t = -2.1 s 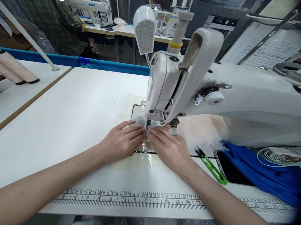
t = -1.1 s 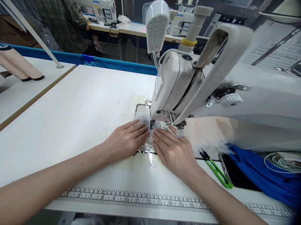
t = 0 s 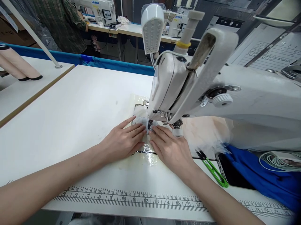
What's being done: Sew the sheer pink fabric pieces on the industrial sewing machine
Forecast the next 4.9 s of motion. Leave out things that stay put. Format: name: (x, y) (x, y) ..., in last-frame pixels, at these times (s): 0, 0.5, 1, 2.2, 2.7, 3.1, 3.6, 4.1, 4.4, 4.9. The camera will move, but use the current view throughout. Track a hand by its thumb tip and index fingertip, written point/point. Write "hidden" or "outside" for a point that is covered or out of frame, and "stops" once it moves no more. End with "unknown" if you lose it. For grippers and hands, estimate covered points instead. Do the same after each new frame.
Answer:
sheer pink fabric piece: (144, 123) (144, 121) (132, 124) (83, 126) (91, 118) (72, 116) (81, 116) (90, 110) (97, 111) (97, 110)
left hand: (145, 142)/(149, 133) (145, 135)/(147, 124) (122, 124)/(129, 122) (86, 107)/(96, 103) (74, 102)/(84, 98) (50, 85)/(60, 82) (66, 96)/(73, 94) (77, 97)/(84, 96) (91, 106)/(97, 100) (89, 121)/(90, 95)
right hand: (152, 138)/(150, 132) (153, 139)/(151, 132) (154, 142)/(145, 138) (94, 109)/(102, 101) (102, 108)/(105, 105) (90, 107)/(83, 107) (100, 113)/(96, 107) (107, 114)/(100, 109) (108, 113)/(105, 108) (106, 119)/(104, 109)

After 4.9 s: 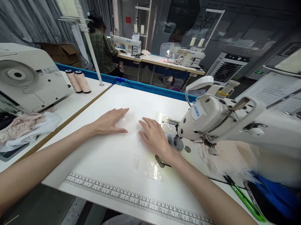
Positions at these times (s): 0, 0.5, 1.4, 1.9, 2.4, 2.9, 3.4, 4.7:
sheer pink fabric piece: (132, 122) (126, 122) stops
sheer pink fabric piece: hidden (228, 157) (251, 169) (235, 204) (215, 197) (199, 205) (184, 195) (183, 175)
left hand: (128, 131)/(128, 109) (144, 158)/(149, 156) (240, 173)/(238, 155) (227, 196)/(217, 184) (211, 188)/(201, 201) (192, 164)/(182, 189) (179, 167)/(166, 186) (177, 156)/(177, 158)
right hand: (141, 131)/(139, 122) (239, 174)/(226, 166) (257, 169)/(257, 180) (229, 181)/(236, 193) (206, 161)/(208, 180) (212, 193)/(214, 206) (187, 174)/(183, 175) (185, 162)/(184, 160)

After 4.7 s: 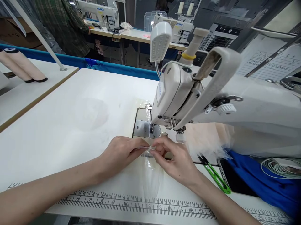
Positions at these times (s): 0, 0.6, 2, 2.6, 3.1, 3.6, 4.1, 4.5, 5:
sheer pink fabric piece: (150, 166) (150, 166) (151, 150) (151, 146) (152, 145) (152, 144) (151, 149) (154, 144) (154, 138)
left hand: (146, 146)/(147, 148) (147, 150)/(145, 149) (148, 151)/(154, 143) (151, 148)/(153, 136) (151, 149)/(154, 136) (150, 146)/(153, 134) (133, 165)/(139, 166) (142, 140)/(147, 149) (153, 137)/(139, 148)
right hand: (153, 151)/(152, 149) (158, 151)/(151, 152) (158, 142)/(154, 138) (157, 139)/(156, 131) (157, 139)/(156, 131) (158, 137)/(156, 130) (160, 161)/(160, 164) (162, 153)/(153, 149) (169, 140)/(158, 136)

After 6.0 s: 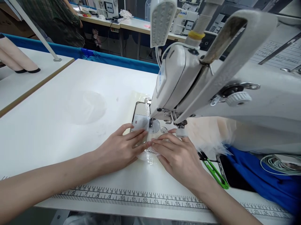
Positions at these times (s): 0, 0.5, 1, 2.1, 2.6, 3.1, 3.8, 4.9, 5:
sheer pink fabric piece: (150, 141) (148, 132) (151, 129) (147, 129) (147, 129) (148, 128) (148, 129) (150, 134) (150, 134)
left hand: (141, 149)/(151, 142) (141, 136)/(152, 130) (149, 128)/(148, 133) (143, 136)/(150, 131) (142, 137)/(149, 133) (141, 134)/(150, 130) (146, 142)/(149, 126) (147, 147)/(149, 132) (148, 148)/(150, 132)
right hand: (159, 145)/(152, 147) (160, 135)/(152, 135) (155, 131)/(153, 129) (157, 134)/(152, 133) (156, 136)/(151, 134) (156, 134)/(152, 131) (158, 134)/(153, 129) (159, 135)/(155, 127) (157, 134)/(155, 126)

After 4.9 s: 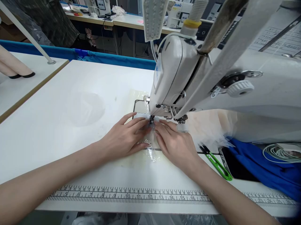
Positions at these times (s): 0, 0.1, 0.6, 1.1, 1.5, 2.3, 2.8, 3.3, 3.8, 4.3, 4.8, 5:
sheer pink fabric piece: (150, 131) (151, 132) (151, 132) (149, 130) (149, 130) (149, 129) (149, 128) (148, 126) (147, 123) (146, 119) (144, 113) (145, 113)
left hand: (149, 145)/(150, 130) (149, 145)/(151, 129) (150, 146)/(152, 129) (151, 154)/(152, 131) (145, 139)/(150, 137) (143, 142)/(152, 136) (145, 143)/(154, 136) (147, 145)/(151, 133) (149, 142)/(149, 129) (149, 137)/(150, 124) (147, 133)/(148, 118) (146, 134)/(145, 120)
right hand: (159, 132)/(156, 124) (158, 131)/(155, 123) (158, 131)/(155, 122) (158, 133)/(153, 129) (153, 151)/(151, 136) (159, 142)/(153, 141) (160, 140)/(152, 137) (160, 139)/(153, 136) (156, 135)/(154, 131) (155, 132)/(153, 127) (159, 130)/(158, 121) (162, 128)/(159, 120)

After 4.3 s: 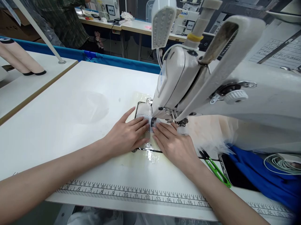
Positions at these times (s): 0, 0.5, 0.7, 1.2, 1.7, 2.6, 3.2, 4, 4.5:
sheer pink fabric piece: (148, 120) (146, 115) (147, 115) (143, 136) (137, 146) (137, 154) (138, 157) (146, 155) (146, 155)
left hand: (150, 138)/(152, 125) (148, 134)/(150, 120) (147, 135)/(146, 122) (141, 136)/(143, 130) (134, 138)/(141, 128) (149, 149)/(143, 139) (149, 144)/(133, 144) (145, 139)/(148, 139) (145, 140)/(144, 142)
right hand: (156, 134)/(154, 129) (160, 132)/(159, 123) (163, 130)/(161, 123) (160, 135)/(156, 130) (153, 142)/(151, 145) (150, 145)/(151, 141) (149, 145)/(151, 145) (152, 143)/(151, 141) (153, 144)/(148, 143)

